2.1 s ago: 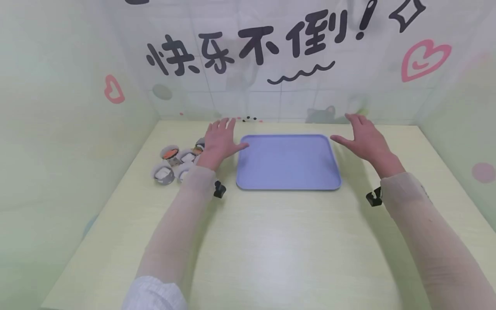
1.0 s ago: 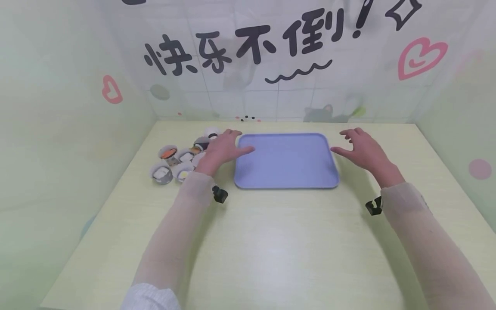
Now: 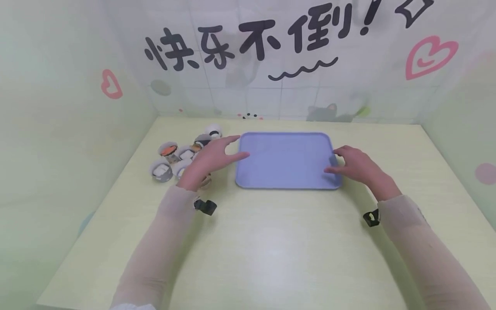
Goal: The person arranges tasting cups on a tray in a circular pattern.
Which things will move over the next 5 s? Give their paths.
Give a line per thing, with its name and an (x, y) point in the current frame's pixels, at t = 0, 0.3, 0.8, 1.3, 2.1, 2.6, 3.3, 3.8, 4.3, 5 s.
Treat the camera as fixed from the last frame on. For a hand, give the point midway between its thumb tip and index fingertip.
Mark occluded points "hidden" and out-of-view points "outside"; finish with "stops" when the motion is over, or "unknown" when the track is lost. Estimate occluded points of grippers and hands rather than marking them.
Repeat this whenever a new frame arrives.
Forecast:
left hand: (237, 144) (233, 144) (227, 144) (215, 147) (182, 157) (168, 172) (171, 173) (178, 169) (179, 172) (171, 166)

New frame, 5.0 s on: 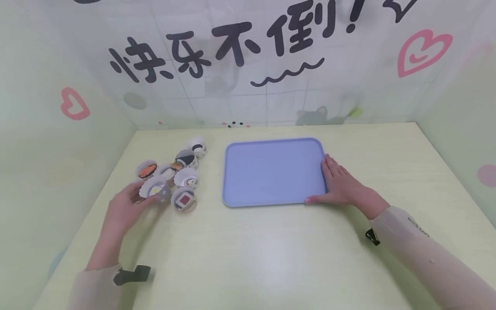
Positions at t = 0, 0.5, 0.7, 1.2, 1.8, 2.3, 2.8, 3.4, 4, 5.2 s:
grey paper cup with yellow-centered sushi: (156, 189) (154, 179) (157, 174) (169, 166) (196, 162) (218, 161) (237, 154) (254, 148) (268, 145) (269, 145)
left hand: (148, 188) (146, 178) (149, 172) (161, 165) (188, 160) (211, 160) (228, 153) (247, 146) (259, 144) (256, 141)

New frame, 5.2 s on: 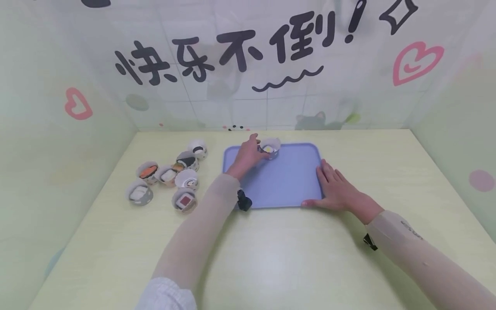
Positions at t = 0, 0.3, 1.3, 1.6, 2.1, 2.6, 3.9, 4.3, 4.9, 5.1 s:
left hand: (256, 144) (253, 141) (231, 139) (215, 143) (191, 157) (176, 177) (172, 196) (175, 198) stops

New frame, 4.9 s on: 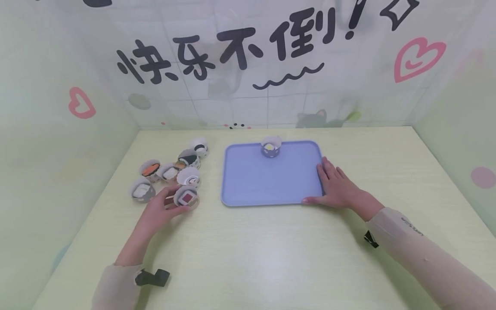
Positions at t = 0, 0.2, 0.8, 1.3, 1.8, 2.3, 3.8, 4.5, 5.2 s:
paper cup with red-centered square sushi: (186, 197) (186, 197) (187, 198) (187, 197) (188, 195) (191, 193) (208, 186) (218, 185) (230, 179)
left hand: (179, 195) (179, 195) (179, 196) (179, 195) (181, 194) (184, 193) (200, 186) (209, 183) (222, 178)

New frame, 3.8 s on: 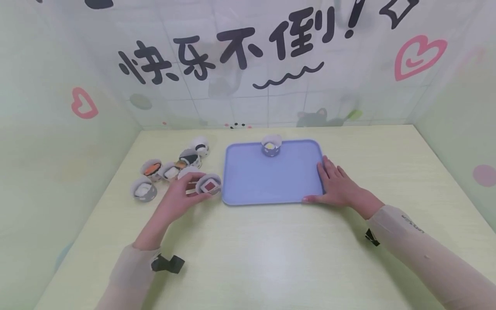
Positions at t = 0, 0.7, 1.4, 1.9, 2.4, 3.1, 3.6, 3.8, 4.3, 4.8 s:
paper cup with red-centered square sushi: (208, 185) (218, 184) (230, 178) (241, 171) (255, 161) (276, 153) (287, 156) (289, 161) (290, 157) (290, 152)
left hand: (201, 185) (209, 182) (222, 177) (234, 170) (248, 160) (269, 152) (280, 155) (283, 159) (280, 154) (276, 149)

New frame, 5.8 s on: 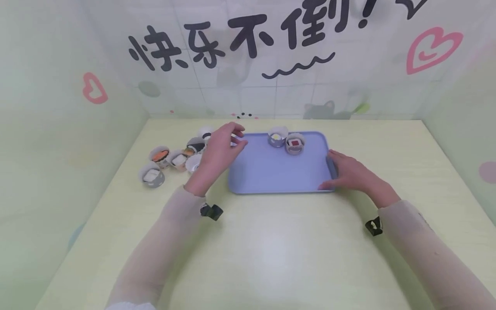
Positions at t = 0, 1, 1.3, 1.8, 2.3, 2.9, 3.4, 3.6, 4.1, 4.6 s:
white paper cup with cartoon print: (194, 164) (194, 164) (194, 164) (194, 164) (194, 164) (199, 164) (201, 163) (201, 164) (202, 165) (209, 163)
left hand: (239, 136) (196, 147) (190, 152) (181, 159) (182, 165) (186, 164) (189, 163) (190, 163) (191, 163) (198, 162)
right hand: (317, 168) (325, 163) stops

